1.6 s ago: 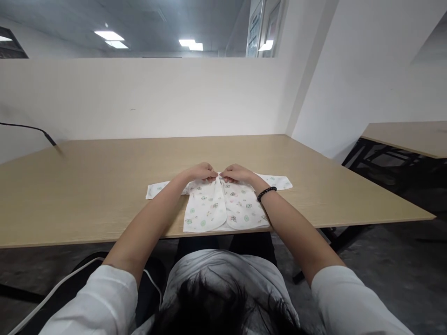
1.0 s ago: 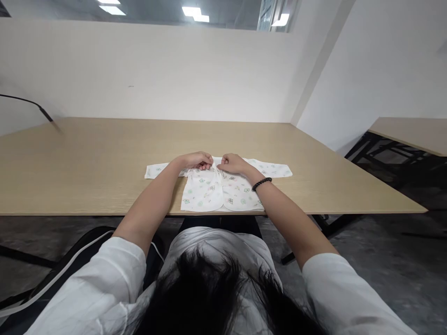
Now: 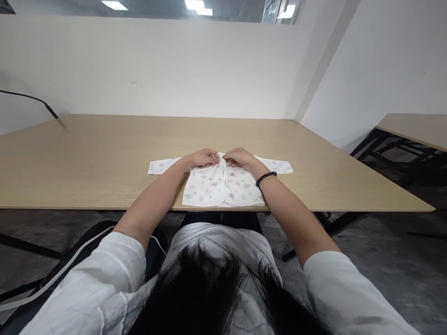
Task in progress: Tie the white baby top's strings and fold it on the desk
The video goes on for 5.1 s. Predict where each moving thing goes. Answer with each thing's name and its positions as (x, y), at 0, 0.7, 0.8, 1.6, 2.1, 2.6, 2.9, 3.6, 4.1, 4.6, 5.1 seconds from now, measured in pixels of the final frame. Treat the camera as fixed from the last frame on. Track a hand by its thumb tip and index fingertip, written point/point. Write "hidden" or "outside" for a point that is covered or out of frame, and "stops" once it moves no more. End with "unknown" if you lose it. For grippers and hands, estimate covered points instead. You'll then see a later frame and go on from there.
left hand: (221, 164)/(219, 164) (223, 160)/(217, 165) (222, 162)/(218, 165) (219, 163)/(222, 164) (224, 172)/(222, 172) (224, 173)/(220, 173) (224, 173)/(218, 172) (221, 171)/(218, 171) (220, 172)/(218, 171) (219, 173)/(215, 170) (213, 180)/(217, 182)
right hand: (222, 160)/(224, 161) (222, 163)/(224, 163) (223, 163)/(225, 164) (221, 171)/(233, 165) (227, 168)/(232, 169) (229, 171)/(228, 170) (226, 169)/(227, 169) (227, 171)/(228, 170) (226, 171)/(227, 170) (225, 171)/(228, 169) (225, 181)/(225, 181)

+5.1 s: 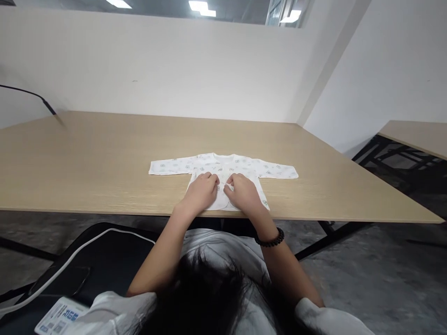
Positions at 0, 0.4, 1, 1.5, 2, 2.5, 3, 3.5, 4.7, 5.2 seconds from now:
white patterned baby top: (224, 179) (225, 180) (225, 180) (225, 180) (225, 180) (226, 180) (225, 180) (226, 186) (216, 174) (222, 180)
left hand: (214, 185)/(218, 188) (229, 187)/(226, 189) (224, 186)/(223, 191) (223, 185)/(224, 190) (222, 185)/(224, 191) (222, 185)/(223, 192) (227, 196)/(228, 187) (188, 168)/(183, 162) (148, 148)/(154, 151) (147, 179)/(146, 182)
right hand: (227, 187)/(227, 186) (231, 187)/(230, 188) (231, 188)/(227, 190) (230, 188)/(228, 189) (229, 188)/(230, 192) (232, 187)/(230, 190) (233, 191)/(228, 186) (258, 165)/(259, 162) (287, 157)/(278, 158) (299, 185)/(298, 190)

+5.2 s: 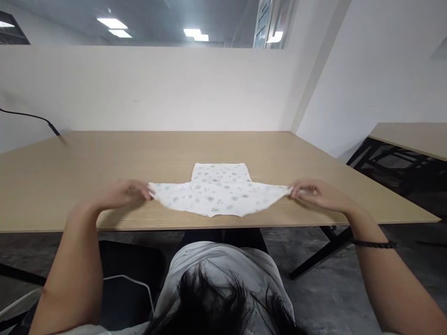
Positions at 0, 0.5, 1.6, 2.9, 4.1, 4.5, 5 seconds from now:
white patterned baby top: (220, 190) (222, 190) (221, 190) (221, 190) (223, 209) (222, 184) (221, 188)
left hand: (148, 193)/(146, 196) (195, 199)/(195, 187) (151, 193)/(144, 182) (198, 216)/(199, 197) (182, 222)/(196, 224) (195, 176)/(179, 160) (217, 211)/(211, 192)

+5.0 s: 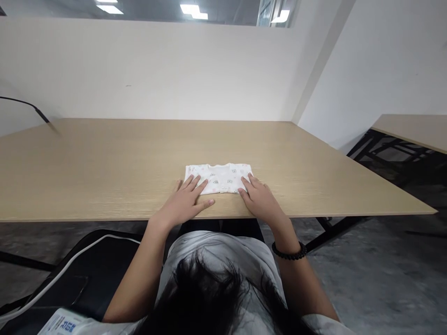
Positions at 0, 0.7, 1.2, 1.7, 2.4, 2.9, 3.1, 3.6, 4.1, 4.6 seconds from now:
left hand: (214, 202)/(209, 182) (197, 218)/(195, 189) (252, 226)/(248, 192) (249, 228)/(247, 195) (208, 203)/(194, 183) (196, 192)/(187, 182) (190, 192)/(189, 184) (223, 193)/(224, 181) (217, 200)/(222, 180) (220, 197)/(223, 188)
right hand: (241, 189)/(242, 179) (249, 189)/(249, 185) (248, 171)/(249, 174) unknown

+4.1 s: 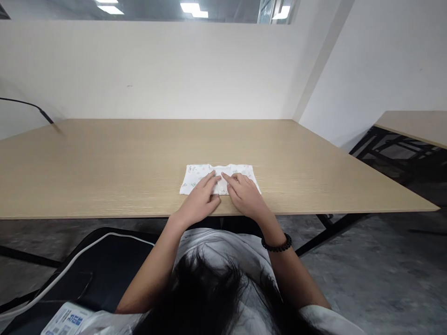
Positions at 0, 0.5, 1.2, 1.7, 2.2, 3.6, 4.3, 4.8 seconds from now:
white patterned baby top: (220, 180) (220, 179) (220, 179) (220, 180) (220, 194) (223, 266) (224, 268) (228, 265)
left hand: (216, 198)/(222, 178) (220, 195)/(222, 186) (220, 195)/(223, 186) (225, 204)/(221, 187) (201, 216)/(205, 203) (217, 259)/(222, 256) (226, 253)/(219, 261) (223, 257)/(234, 253)
right hand: (229, 187)/(222, 177) (225, 192)/(223, 174) (226, 194)/(222, 181) (227, 201)/(222, 183) (242, 216)/(225, 197) (233, 255)/(230, 257) (236, 252)/(235, 255) (248, 241)/(245, 243)

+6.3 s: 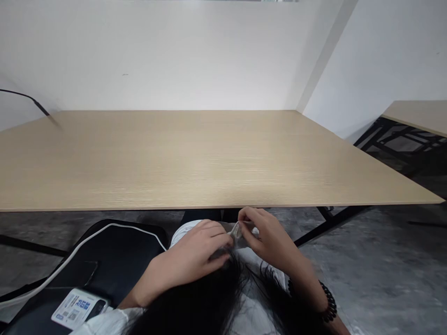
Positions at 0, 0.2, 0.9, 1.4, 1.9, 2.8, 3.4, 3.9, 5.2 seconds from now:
white patterned baby top: (235, 242) (229, 241) (225, 245) (226, 244) (226, 244) (222, 246) (224, 245) (221, 244) (241, 218)
left hand: (226, 252)/(232, 249) (218, 241)/(223, 239) (228, 246)/(225, 244) (225, 242)/(223, 245) (224, 243)/(221, 246) (224, 246)/(222, 250) (202, 241)/(212, 230) (200, 236)/(200, 237) (161, 177)/(162, 180)
right hand: (243, 226)/(241, 228) (245, 227)/(239, 229) (236, 242)/(232, 250) (236, 247)/(231, 247) (233, 244)/(232, 249) (229, 242)/(231, 246) (256, 238)/(242, 225) (245, 236)/(243, 236) unknown

